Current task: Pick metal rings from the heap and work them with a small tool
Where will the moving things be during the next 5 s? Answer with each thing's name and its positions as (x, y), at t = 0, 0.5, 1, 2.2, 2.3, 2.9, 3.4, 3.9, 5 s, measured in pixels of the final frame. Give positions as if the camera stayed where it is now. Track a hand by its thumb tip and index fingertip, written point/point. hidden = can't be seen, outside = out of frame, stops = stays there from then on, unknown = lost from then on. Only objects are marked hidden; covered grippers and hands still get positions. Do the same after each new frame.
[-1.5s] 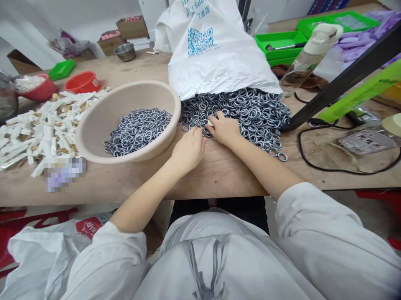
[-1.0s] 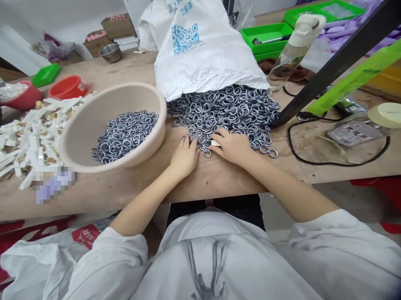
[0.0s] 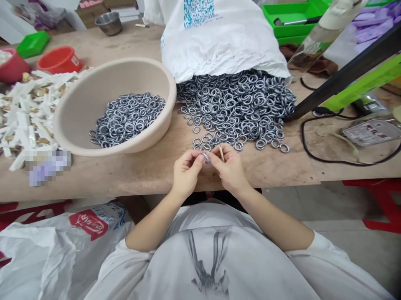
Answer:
small white-handled blade: (221, 153) (215, 158) (213, 147) (210, 169) (207, 172) (202, 145) (211, 149) (209, 160) (201, 148)
bunch of silver rings: hidden hidden hidden (198, 178) (198, 178) (189, 177) (189, 179) (195, 177) (179, 183)
silver metal ring: (206, 157) (202, 162) (211, 179) hidden hidden hidden hidden hidden hidden
silver metal ring: hidden hidden hidden (200, 169) (200, 167) (190, 175) hidden hidden hidden
silver metal ring: hidden hidden hidden hidden hidden hidden (199, 159) (199, 163) (181, 175)
left hand: (205, 155)/(206, 156) (206, 155)/(203, 173) (208, 171)/(206, 190) (201, 160)/(198, 174) (201, 160)/(198, 174) (189, 169)/(193, 179) (191, 156)/(200, 167) (202, 157)/(199, 173) (181, 161)/(188, 169)
right hand: (208, 152)/(214, 156) (206, 162)/(211, 166) (208, 148)/(218, 160) (203, 173)/(215, 178) (202, 178)/(218, 183) (199, 149)/(199, 145) (197, 152)/(203, 156) (205, 163)/(206, 164) (194, 156)/(197, 155)

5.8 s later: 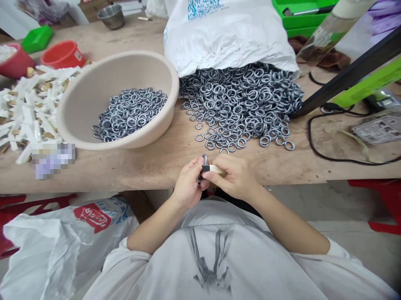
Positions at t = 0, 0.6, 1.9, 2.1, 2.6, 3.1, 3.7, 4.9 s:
small white-handled blade: (212, 168) (211, 135) (216, 162) (208, 167) (211, 143) (218, 149) (215, 155) (205, 150)
bunch of silver rings: (200, 178) (185, 184) (200, 178) (199, 180) (191, 178) (200, 174) (200, 177) (175, 175)
silver metal ring: (205, 160) (191, 171) hidden hidden hidden hidden hidden hidden
silver metal ring: hidden hidden (203, 162) (203, 161) (195, 169) hidden hidden hidden
silver metal ring: hidden hidden hidden hidden hidden (204, 157) (204, 165) (175, 162)
left hand: (210, 158)/(204, 169) (194, 167)/(191, 178) (206, 157)/(204, 173) (206, 157)/(201, 173) (196, 163)/(201, 163) (206, 158)/(200, 163) (210, 158)/(204, 173) (180, 165)/(183, 158)
right hand: (204, 174)/(216, 177) (202, 139)/(210, 144) (208, 163)/(214, 170) (203, 171)/(218, 179) (209, 147)/(207, 142) (201, 151)/(210, 156) (202, 156)/(202, 161) (201, 155)/(203, 152)

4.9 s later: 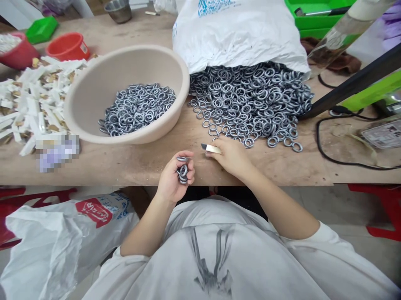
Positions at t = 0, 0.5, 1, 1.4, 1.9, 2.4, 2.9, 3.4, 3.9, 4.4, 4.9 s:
small white-handled blade: (211, 148) (228, 159) (222, 168) (227, 140) (215, 140) (223, 148) (227, 148) (217, 166) (215, 131) (211, 131) (223, 146)
bunch of silver rings: (182, 172) (210, 179) (210, 179) (181, 149) hidden hidden hidden hidden hidden hidden hidden
silver metal ring: hidden (215, 163) (215, 161) (185, 143) hidden hidden hidden hidden hidden hidden hidden
silver metal ring: hidden hidden hidden hidden hidden (210, 154) (213, 161) (211, 159) (205, 162) (190, 161) hidden
left hand: (187, 162)/(191, 155) (223, 162)/(215, 171) (218, 167)/(212, 168) (201, 154)/(196, 167) (179, 133)/(182, 121) (212, 156)/(216, 152) (216, 154)/(212, 169) (216, 153)/(209, 167) (207, 158)/(207, 155) (197, 151)/(196, 153) (210, 151)/(212, 162)
right hand: (207, 153)/(208, 151) (216, 161)/(217, 158) (215, 173)/(229, 180) (219, 143)/(226, 148) (214, 145)/(215, 139) (209, 149)/(214, 153) (215, 151)/(214, 159) (209, 170)/(224, 177) (212, 136)/(215, 131) (212, 134)/(214, 132) (209, 149)/(214, 155)

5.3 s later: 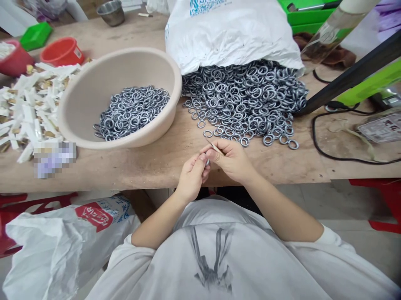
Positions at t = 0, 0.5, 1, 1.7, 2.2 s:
small white-handled blade: (216, 148) (211, 163) (207, 146) (216, 156) (218, 167)
left hand: (209, 152)/(205, 166) (207, 154)/(201, 167) (202, 160)/(204, 173) (208, 157)/(208, 167) (210, 160)/(206, 170)
right hand: (203, 151)/(204, 156) (205, 167)/(221, 175) (196, 149)/(202, 152) (201, 165)/(206, 162) (209, 171)/(225, 176)

